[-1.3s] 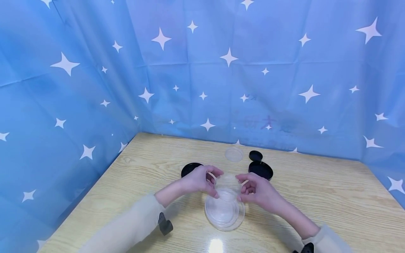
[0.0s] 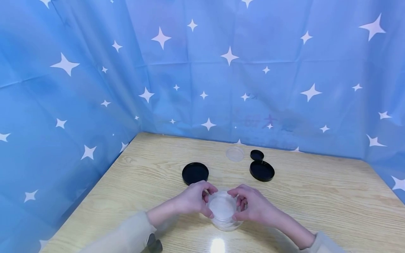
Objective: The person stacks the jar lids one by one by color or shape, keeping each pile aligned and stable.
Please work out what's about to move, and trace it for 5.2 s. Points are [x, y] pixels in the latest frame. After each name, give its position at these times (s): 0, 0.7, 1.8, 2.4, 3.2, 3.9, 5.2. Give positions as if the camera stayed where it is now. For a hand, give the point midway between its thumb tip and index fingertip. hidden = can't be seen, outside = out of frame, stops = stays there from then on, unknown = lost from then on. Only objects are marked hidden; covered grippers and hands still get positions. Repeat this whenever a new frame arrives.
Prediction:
small translucent plastic lid: [235, 153] [235, 153] [235, 153] [235, 153] [233, 153] [227, 154] [226, 152]
left hand: [220, 206] [219, 206] [232, 147] [233, 152] [232, 153] [227, 154] [226, 152]
right hand: [234, 206] [235, 206] [247, 149] [248, 151] [244, 153] [237, 155] [236, 153]

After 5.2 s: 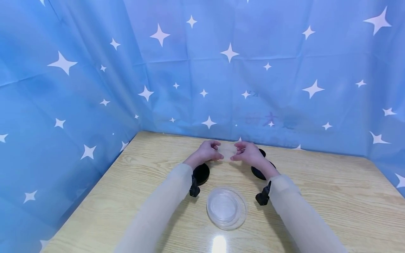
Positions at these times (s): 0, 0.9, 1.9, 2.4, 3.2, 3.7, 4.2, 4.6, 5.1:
small translucent plastic lid: [227, 151] [228, 164] [222, 199] [223, 202] stops
left hand: [227, 151] [226, 165] [220, 200] [221, 205] [221, 207] [221, 206] [220, 205] [214, 193] [191, 166]
right hand: [237, 151] [240, 165] [235, 202] [236, 205] [234, 207] [234, 207] [236, 201] [237, 188] [219, 168]

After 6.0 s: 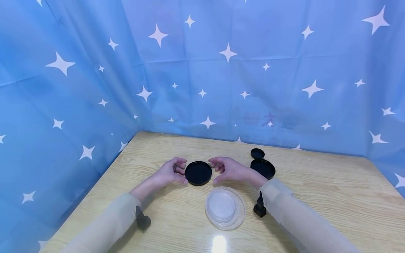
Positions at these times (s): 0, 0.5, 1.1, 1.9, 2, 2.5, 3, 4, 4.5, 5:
large black lid: [198, 173] [202, 174] [203, 174] [225, 171] [229, 174] [251, 191] [272, 205] [287, 218] stops
left hand: [191, 172] [196, 174] [198, 174] [217, 171] [221, 174] [241, 190] [261, 202] [280, 218] [277, 215] [276, 214]
right hand: [216, 171] [216, 172] [217, 172] [242, 169] [246, 172] [269, 189] [290, 203] [303, 217] stops

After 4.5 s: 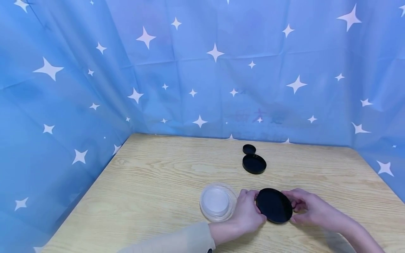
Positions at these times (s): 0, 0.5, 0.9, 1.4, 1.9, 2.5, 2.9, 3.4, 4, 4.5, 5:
medium black lid: [254, 164] [254, 164] [254, 164] [254, 164] [254, 164] [255, 164] [255, 164] [263, 165] [274, 194] [274, 201] [274, 203]
left hand: [268, 206] [267, 205] [264, 182] [249, 149] [248, 153] [251, 162] [251, 163] [259, 162] [268, 194] [271, 203] [270, 206]
right hand: [289, 206] [291, 206] [295, 189] [280, 168] [273, 164] [265, 166] [265, 166] [275, 167] [287, 194] [287, 202] [287, 204]

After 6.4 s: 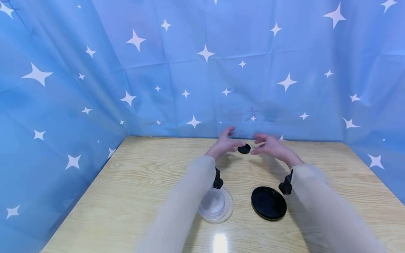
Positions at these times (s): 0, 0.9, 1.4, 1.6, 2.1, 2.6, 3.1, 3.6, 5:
small black lid: [244, 148] [244, 148] [246, 150] [246, 151] [248, 151] [256, 154] [264, 166] [264, 182] [262, 198]
left hand: [245, 134] [245, 146] [249, 151] [249, 151] [251, 152] [259, 154] [267, 167] [267, 183] [266, 199]
right hand: [257, 143] [253, 148] [254, 151] [254, 152] [255, 154] [265, 156] [275, 168] [275, 184] [270, 200]

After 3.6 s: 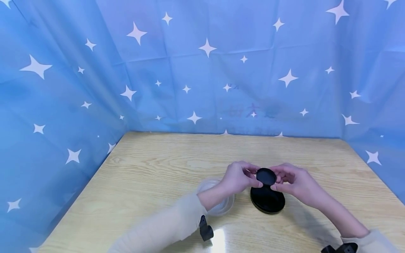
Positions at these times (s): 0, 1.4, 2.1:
small black lid: [266, 177] [263, 193] [265, 194]
left hand: [267, 178] [267, 194] [267, 195]
right hand: [275, 179] [270, 195] [272, 196]

